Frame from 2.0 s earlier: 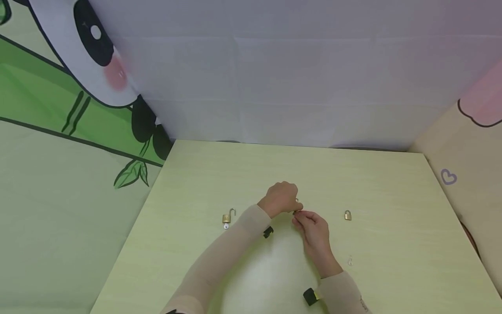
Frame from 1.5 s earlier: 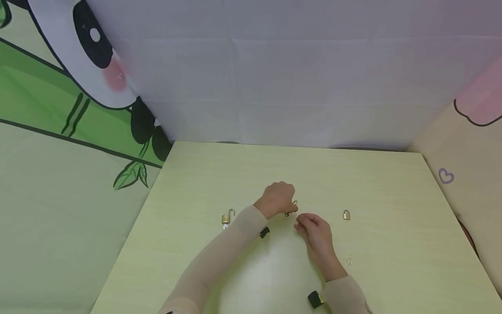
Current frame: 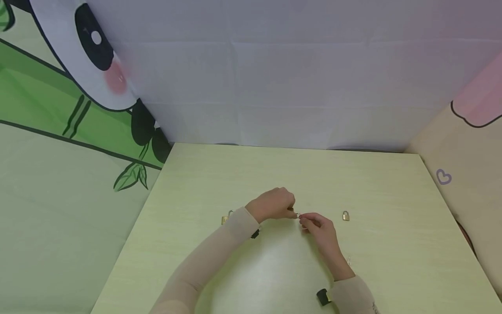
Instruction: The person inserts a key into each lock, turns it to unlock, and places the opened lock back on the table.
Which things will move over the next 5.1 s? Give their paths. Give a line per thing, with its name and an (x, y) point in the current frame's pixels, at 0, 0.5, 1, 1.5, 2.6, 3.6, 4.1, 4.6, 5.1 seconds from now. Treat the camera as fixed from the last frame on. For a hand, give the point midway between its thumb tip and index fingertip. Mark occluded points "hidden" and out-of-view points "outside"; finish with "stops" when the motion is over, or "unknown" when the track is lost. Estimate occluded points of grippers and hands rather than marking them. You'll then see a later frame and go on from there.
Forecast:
left hand: (284, 216) (285, 215) (284, 210) (284, 209) (280, 213) (317, 211) (331, 213) (339, 215) (339, 216)
right hand: (294, 217) (294, 218) (299, 219) (301, 224) (307, 231) (344, 247) (349, 251) (349, 252) (351, 255)

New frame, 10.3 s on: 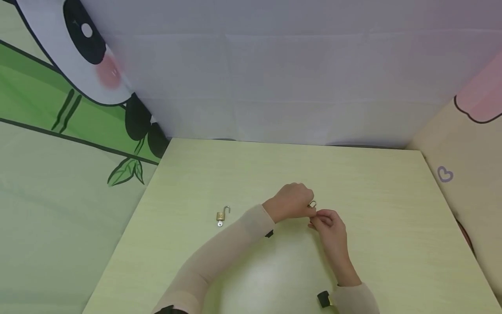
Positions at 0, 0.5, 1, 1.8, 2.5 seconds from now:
small brass padlock: (312, 205) (309, 216) (313, 219) (311, 222) (316, 209)
left hand: (298, 207) (296, 216) (297, 219) (297, 217) (304, 211)
right hand: (306, 215) (312, 218) (308, 218) (307, 225) (314, 226)

